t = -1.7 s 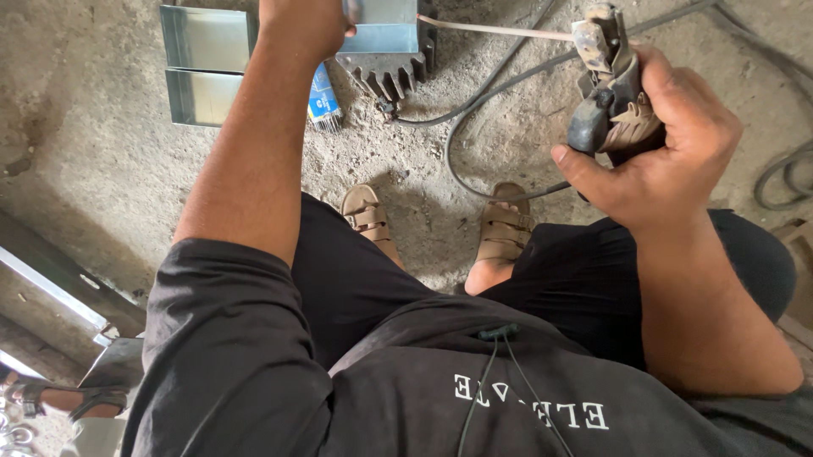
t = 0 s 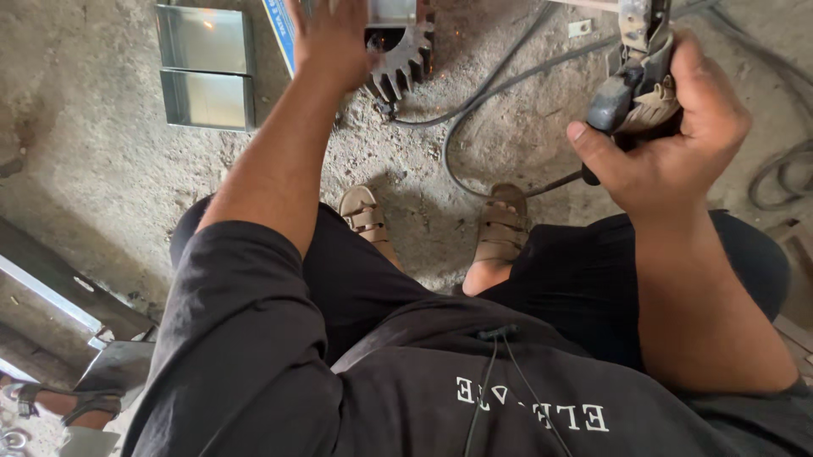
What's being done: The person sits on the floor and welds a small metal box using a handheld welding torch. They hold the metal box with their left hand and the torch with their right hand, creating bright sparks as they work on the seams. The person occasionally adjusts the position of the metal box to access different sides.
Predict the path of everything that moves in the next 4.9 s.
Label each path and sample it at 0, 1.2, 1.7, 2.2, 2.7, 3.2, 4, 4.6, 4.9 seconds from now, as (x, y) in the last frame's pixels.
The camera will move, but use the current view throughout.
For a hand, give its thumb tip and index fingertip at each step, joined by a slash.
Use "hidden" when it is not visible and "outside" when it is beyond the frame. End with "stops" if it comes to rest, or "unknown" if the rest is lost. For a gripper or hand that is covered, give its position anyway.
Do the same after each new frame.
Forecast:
welding electrode holder with rod: (631, 79) (612, 78) (609, 79) (628, 76) (648, 58) (654, 74) (627, 60) (626, 64) (632, 53)
small galvanized metal box: (385, 10) (396, 24) (394, 20) (392, 20) (390, 48) outside hidden hidden hidden
small galvanized metal box: (207, 99) (207, 99) (207, 99) (207, 99) (207, 99) (207, 99) (207, 99) (263, 56) (332, 44)
left hand: (385, 53)/outside (362, 17)/(353, 7) (363, 13)/(354, 8) (361, 17)/(350, 13) (354, 44)/(366, 17) outside (297, 136)/(276, 105) (264, 38)/(262, 29) (400, 44)/(404, 25)
right hand: (578, 129)/(635, 56) (559, 115)/(625, 47) (552, 117)/(618, 49) (576, 117)/(623, 52) (586, 100)/(651, 31) (598, 106)/(644, 59) (575, 95)/(620, 49) (578, 101)/(621, 61) (580, 97)/(632, 45)

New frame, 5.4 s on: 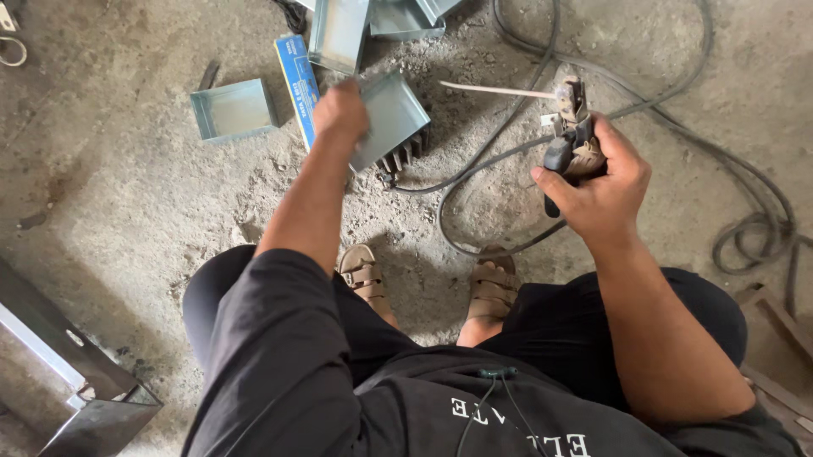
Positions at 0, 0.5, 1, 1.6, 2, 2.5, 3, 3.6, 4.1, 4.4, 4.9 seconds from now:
welding electrode holder with rod: (572, 137) (555, 132) (540, 129) (543, 136) (543, 135) (539, 127) (560, 120) (559, 122) (547, 124) (540, 127) (540, 128)
small galvanized metal box: (385, 118) (380, 111) (384, 97) (386, 100) (385, 100) (381, 95) (384, 97) (392, 103) (393, 84) stops
left hand: (357, 115)/(355, 92) (354, 121)/(365, 88) (359, 117)/(352, 84) (365, 117)/(345, 96) (367, 115)/(344, 93) (364, 112)/(344, 92) (358, 106)/(343, 87) (367, 119)/(378, 110) (362, 90)/(370, 76) (365, 89)/(375, 74) unknown
right hand: (537, 167)/(574, 127) (520, 157)/(557, 109) (507, 162)/(542, 110) (511, 166)/(551, 109) (509, 166)/(545, 110) (512, 157)/(535, 99) (523, 153)/(556, 103) (521, 153)/(566, 101) (513, 153)/(557, 101) (503, 153)/(548, 101) (509, 155)/(537, 104)

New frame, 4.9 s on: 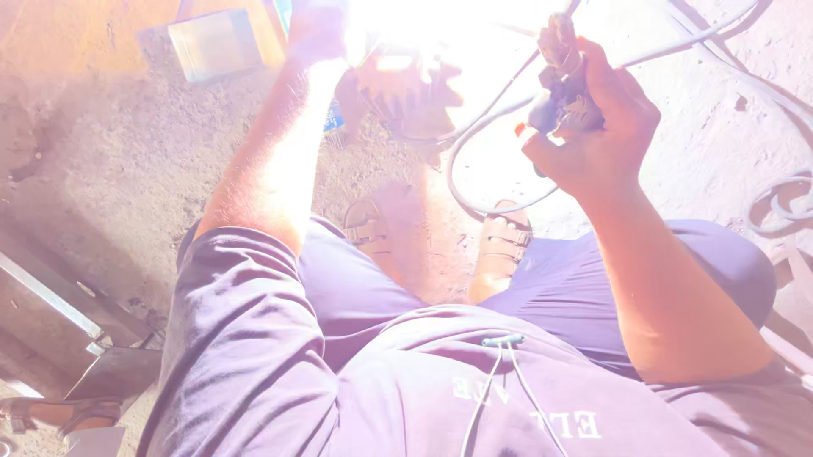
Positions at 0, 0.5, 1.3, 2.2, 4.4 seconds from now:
welding electrode holder with rod: (563, 83) (601, 75) (620, 67) (596, 100) (625, 92)
small galvanized metal box: (386, 22) (388, 23) (366, 26) (388, 34) hidden
right hand: (522, 118)/(562, 51) (546, 107)/(605, 34) (560, 105)/(625, 22) (546, 137)/(606, 66) (566, 132)/(622, 65)

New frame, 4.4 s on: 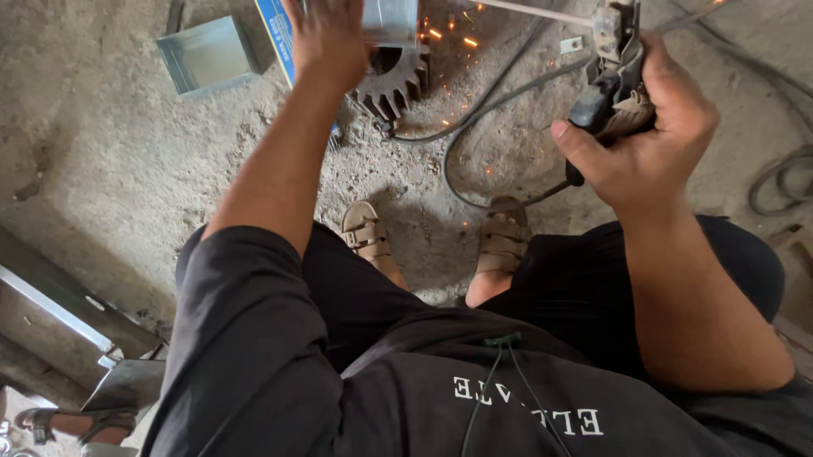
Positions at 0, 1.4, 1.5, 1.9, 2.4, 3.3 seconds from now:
welding electrode holder with rod: (612, 83) (584, 93) (583, 92) (582, 91) (598, 83) (625, 82)
right hand: (556, 124)/(608, 56) (536, 134)/(592, 63) (536, 135)/(590, 65) (537, 136)/(592, 66) (568, 111)/(591, 74) (629, 60)/(632, 52)

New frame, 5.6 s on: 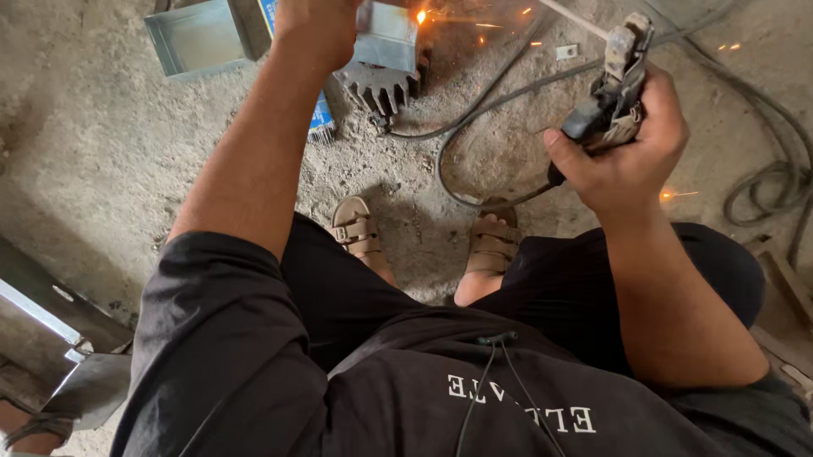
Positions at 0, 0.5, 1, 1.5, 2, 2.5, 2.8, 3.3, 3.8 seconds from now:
welding electrode holder with rod: (612, 95) (599, 96) (611, 102) (609, 111) (609, 112) (621, 93) (614, 98) (595, 99) (584, 81)
small galvanized metal box: (380, 36) (379, 41) hidden hidden hidden outside outside hidden hidden
small galvanized metal box: (198, 38) (198, 38) (198, 38) (198, 38) (167, 36) (305, 13) (350, 67) (365, 87) (367, 45)
left hand: (339, 22)/(352, 7) (341, 30)/(357, 15) outside (253, 80)/(224, 65) (249, 66)/(236, 46) (352, 22)/(366, 6) (406, 107)/(407, 53) (340, 47)/(345, 37) (339, 59)/(347, 8)
right hand: (547, 129)/(606, 77) (539, 130)/(597, 80) (557, 134)/(608, 93) (556, 142)/(605, 99) (556, 140)/(602, 99) (562, 128)/(617, 79) (559, 127)/(613, 77) (543, 137)/(601, 80) (540, 120)/(588, 62)

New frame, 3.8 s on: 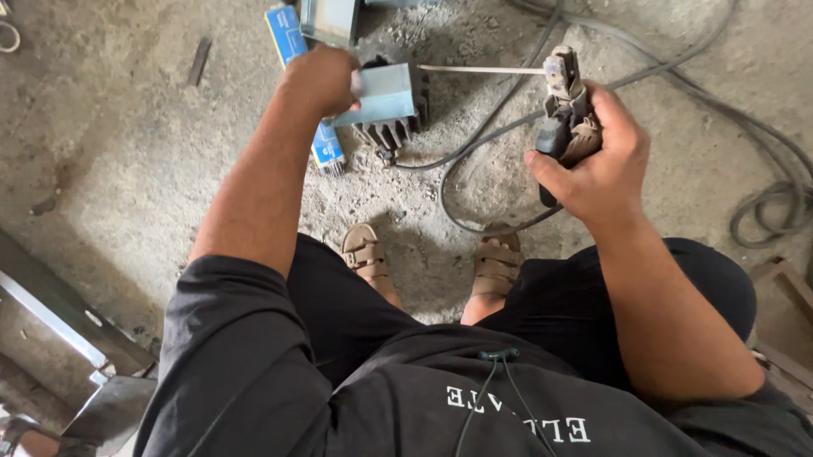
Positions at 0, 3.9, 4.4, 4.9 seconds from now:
welding electrode holder with rod: (564, 117) (543, 116) (558, 117) (572, 111)
small galvanized metal box: (376, 94) hidden hidden (388, 71)
right hand: (528, 151)/(566, 101) (511, 141)/(538, 102) (520, 150)/(565, 96) (533, 143)/(567, 96)

